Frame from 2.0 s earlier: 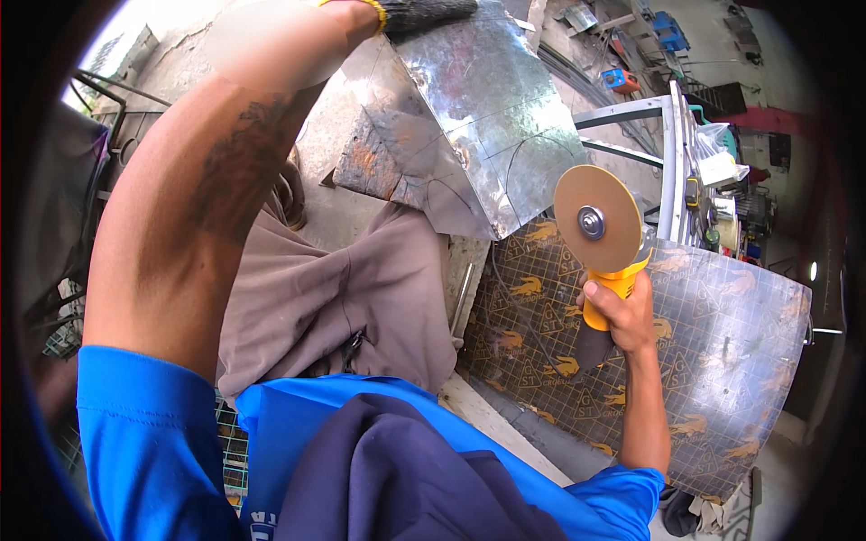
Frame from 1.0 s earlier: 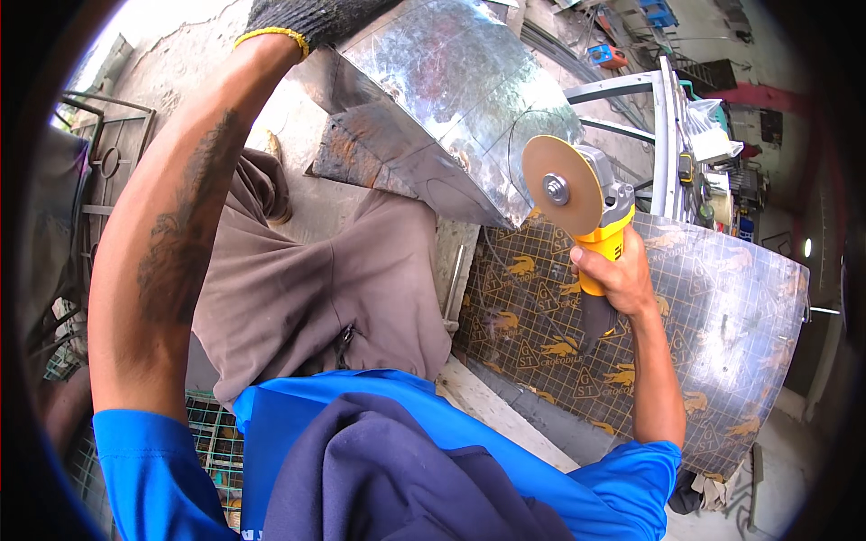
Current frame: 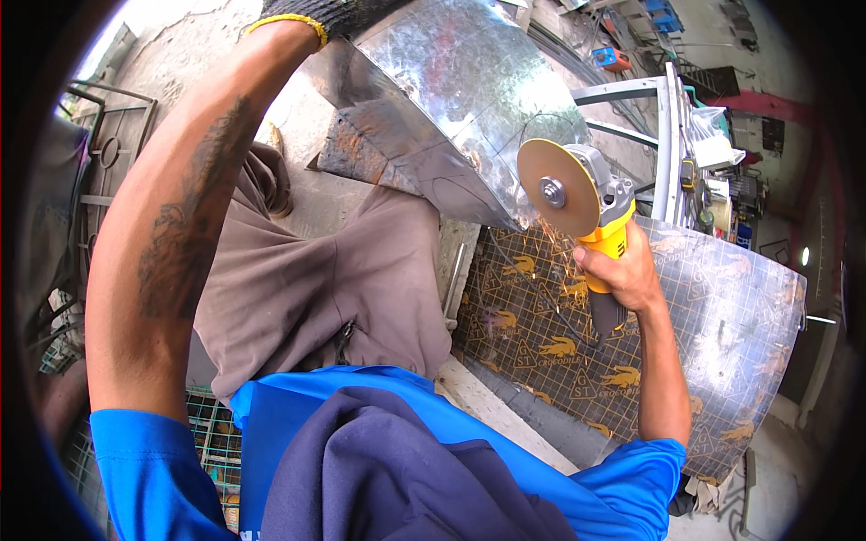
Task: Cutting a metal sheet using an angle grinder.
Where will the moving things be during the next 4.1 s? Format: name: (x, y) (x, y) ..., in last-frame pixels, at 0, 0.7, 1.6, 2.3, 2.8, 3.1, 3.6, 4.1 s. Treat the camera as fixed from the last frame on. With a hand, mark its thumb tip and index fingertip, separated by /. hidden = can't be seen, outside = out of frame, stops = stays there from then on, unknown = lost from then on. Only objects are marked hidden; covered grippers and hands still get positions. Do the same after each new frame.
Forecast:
yellow angle grinder: (599, 227) (615, 235) (614, 231) (608, 224) (621, 219) (621, 223) (614, 215) (610, 211)
left hand: outside outside (402, 0)/outside outside outside outside outside (379, 5)/outside
right hand: (576, 255)/(584, 221) (591, 252)/(597, 232) (590, 253)/(596, 225) (585, 248)/(589, 223) (596, 243)/(601, 224) (598, 246)/(607, 220) (591, 241)/(597, 215) (588, 234)/(588, 214)

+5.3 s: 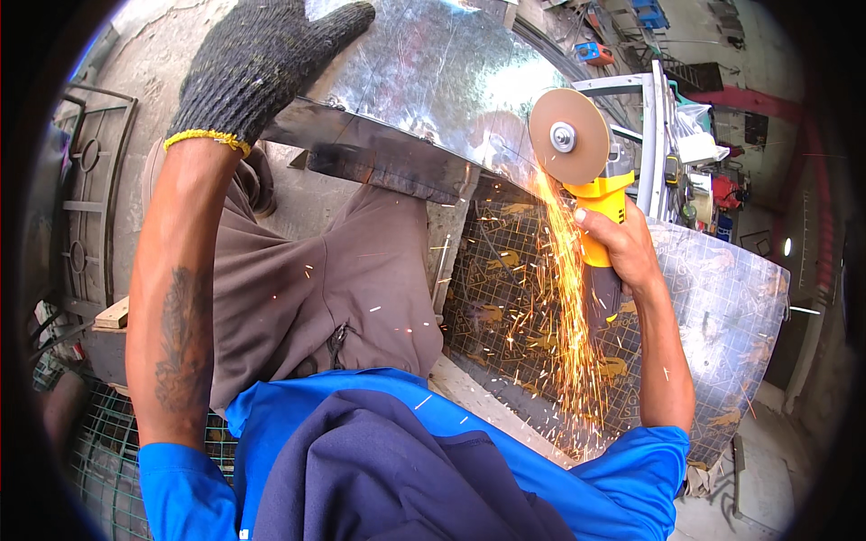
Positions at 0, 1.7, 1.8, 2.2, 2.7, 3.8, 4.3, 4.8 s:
yellow angle grinder: (598, 191) (593, 178) (593, 176) (633, 183) (608, 170) (597, 152) stops
shiny folded sheet metal piece: (413, 87) (403, 89) (403, 90) (426, 100) (418, 104) (408, 107) stops
left hand: (373, 10)/outside (329, 63)/(256, 41) (340, 61)/(261, 34) (302, 130)/(305, 98) (307, 136)/(295, 107) (297, 177)/(315, 134) (281, 182)/(313, 143) (277, 190)/(306, 143)
right hand: (580, 215)/(577, 194) (579, 196)/(573, 195) (580, 195)/(573, 197) (619, 198)/(610, 197) (591, 188)/(590, 180) (583, 174)/(582, 159) (584, 171)/(580, 156) (582, 166)/(575, 149)

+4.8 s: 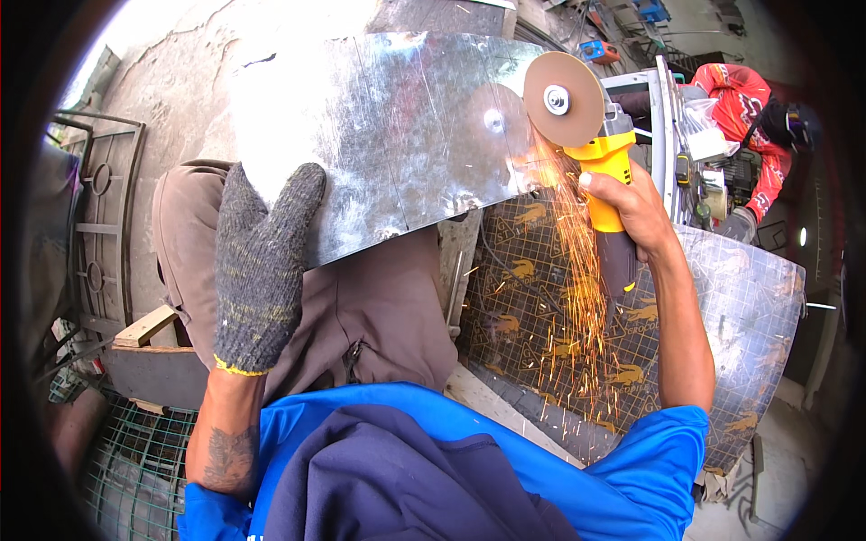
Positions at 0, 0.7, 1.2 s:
left hand: (284, 222)/(307, 175) (319, 227)/(313, 178) (340, 272)/(330, 215)

